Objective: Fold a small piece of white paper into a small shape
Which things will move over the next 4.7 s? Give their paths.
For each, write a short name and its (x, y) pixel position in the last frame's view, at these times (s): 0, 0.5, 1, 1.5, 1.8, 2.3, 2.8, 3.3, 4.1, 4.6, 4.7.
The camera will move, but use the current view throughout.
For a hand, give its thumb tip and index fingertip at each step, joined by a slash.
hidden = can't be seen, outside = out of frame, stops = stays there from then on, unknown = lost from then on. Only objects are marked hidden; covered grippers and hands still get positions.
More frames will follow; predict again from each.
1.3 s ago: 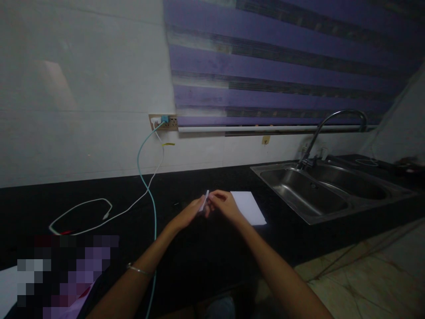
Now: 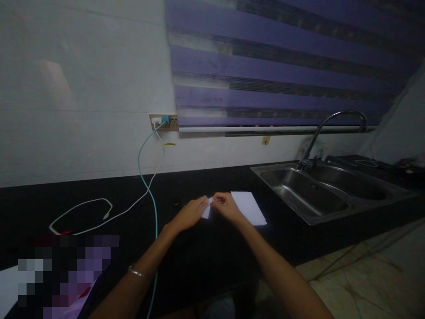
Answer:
small folded white paper: (207, 208) (204, 204) (206, 204) (210, 197) (202, 193) (198, 188) (206, 192) (205, 196) (207, 198) stops
right hand: (210, 203)/(213, 207) (209, 197)/(209, 203) (210, 196)/(208, 197) (219, 189)/(217, 192) (213, 193)/(213, 195) (207, 200)/(207, 202) (215, 193)/(216, 187) (215, 197)/(209, 190) (215, 197)/(210, 195) (215, 198)/(210, 200) (215, 198)/(210, 200)

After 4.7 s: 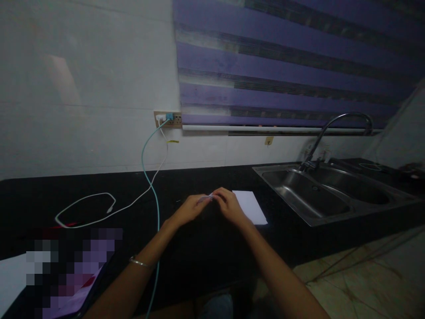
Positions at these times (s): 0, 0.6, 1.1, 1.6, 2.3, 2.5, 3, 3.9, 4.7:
left hand: (210, 199)/(213, 203) (209, 196)/(213, 199) (210, 196)/(212, 202) (208, 195)/(210, 201) (209, 196)/(211, 204) (209, 196)/(208, 204) (210, 197)/(211, 206) (203, 191)/(200, 191) (200, 190)/(197, 202)
right hand: (217, 196)/(212, 198) (215, 195)/(213, 193) (213, 197)/(212, 195) (213, 196)/(210, 197) (213, 199)/(211, 198) (213, 199)/(210, 199) (214, 197)/(216, 193) (218, 192)/(220, 191) (214, 197)/(214, 192)

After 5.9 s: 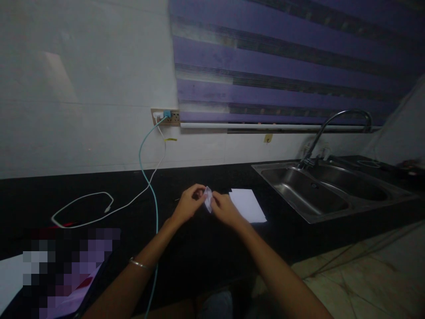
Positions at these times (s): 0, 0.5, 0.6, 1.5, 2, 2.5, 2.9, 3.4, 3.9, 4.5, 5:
left hand: (207, 195)/(207, 190) (208, 200)/(213, 194) (207, 200)/(213, 195) (203, 196)/(205, 195) (205, 198)/(207, 199) (211, 197)/(211, 203) (209, 196)/(211, 201) (212, 201)/(205, 218) (209, 196)/(206, 208) (209, 197)/(211, 208) (207, 193)/(207, 205)
right hand: (211, 199)/(209, 205) (209, 202)/(210, 202) (209, 202)/(210, 202) (213, 199)/(204, 192) (208, 205)/(203, 198) (213, 193)/(210, 194) (212, 195)/(209, 199) (212, 195)/(213, 201) (216, 190)/(217, 198) (210, 199)/(212, 209) (209, 201)/(210, 208)

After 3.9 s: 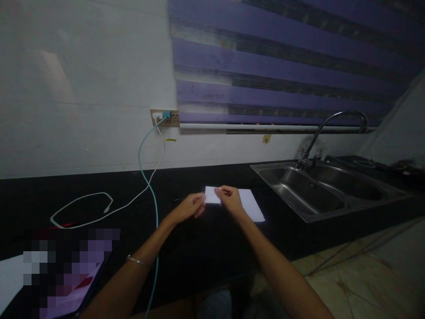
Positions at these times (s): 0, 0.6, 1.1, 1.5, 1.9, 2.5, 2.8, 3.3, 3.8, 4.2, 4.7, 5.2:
small folded white paper: (212, 195) (209, 202) (207, 203) (207, 194) (207, 195) (208, 197) (207, 198) (205, 199) (207, 195) stops
left hand: (208, 196)/(206, 208) (208, 197)/(210, 208) (206, 193)/(206, 205) (204, 191)/(204, 197) (204, 192)/(200, 193) (206, 194)/(204, 195) (206, 194)/(204, 197) (205, 191)/(202, 197) (206, 194)/(205, 195) (206, 193)/(205, 193) (206, 194)/(206, 188) (206, 193)/(208, 194)
right hand: (215, 190)/(216, 197) (209, 199)/(212, 209) (208, 201)/(209, 207) (211, 197)/(211, 198) (212, 195)/(212, 189) (213, 194)/(210, 190) (212, 195)/(209, 191) (210, 199)/(207, 189) (213, 194)/(210, 185) (214, 194)/(210, 186) (214, 195)/(208, 185) (214, 195)/(211, 189)

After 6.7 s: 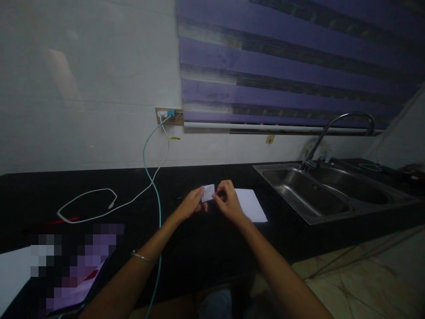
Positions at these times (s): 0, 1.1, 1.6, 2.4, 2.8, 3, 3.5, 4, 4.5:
left hand: (205, 187)/(211, 197) (210, 192)/(216, 190) (212, 192)/(212, 187) (205, 193)/(202, 191) (207, 195)/(206, 194) (207, 194)/(206, 194) (210, 195)/(210, 188) (208, 192)/(206, 191) (209, 194)/(208, 197)
right hand: (215, 195)/(216, 190) (213, 197)/(211, 197) (212, 197)/(210, 195) (214, 192)/(212, 190) (214, 193)/(214, 194) (214, 193)/(215, 194) (211, 196)/(210, 193) (214, 195)/(212, 194) (216, 194)/(218, 188)

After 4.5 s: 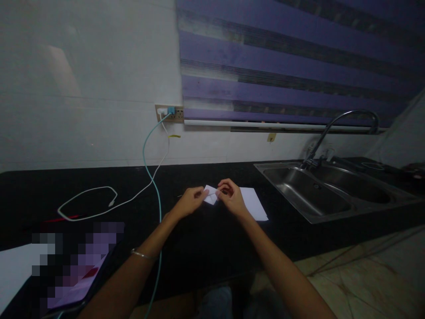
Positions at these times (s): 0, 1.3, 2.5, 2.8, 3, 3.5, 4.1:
right hand: (217, 192)/(219, 186) (219, 186)/(217, 191) (213, 192)/(212, 196) (210, 197)/(207, 196) (212, 196)/(210, 197) (213, 195)/(210, 194) (210, 198)/(207, 203)

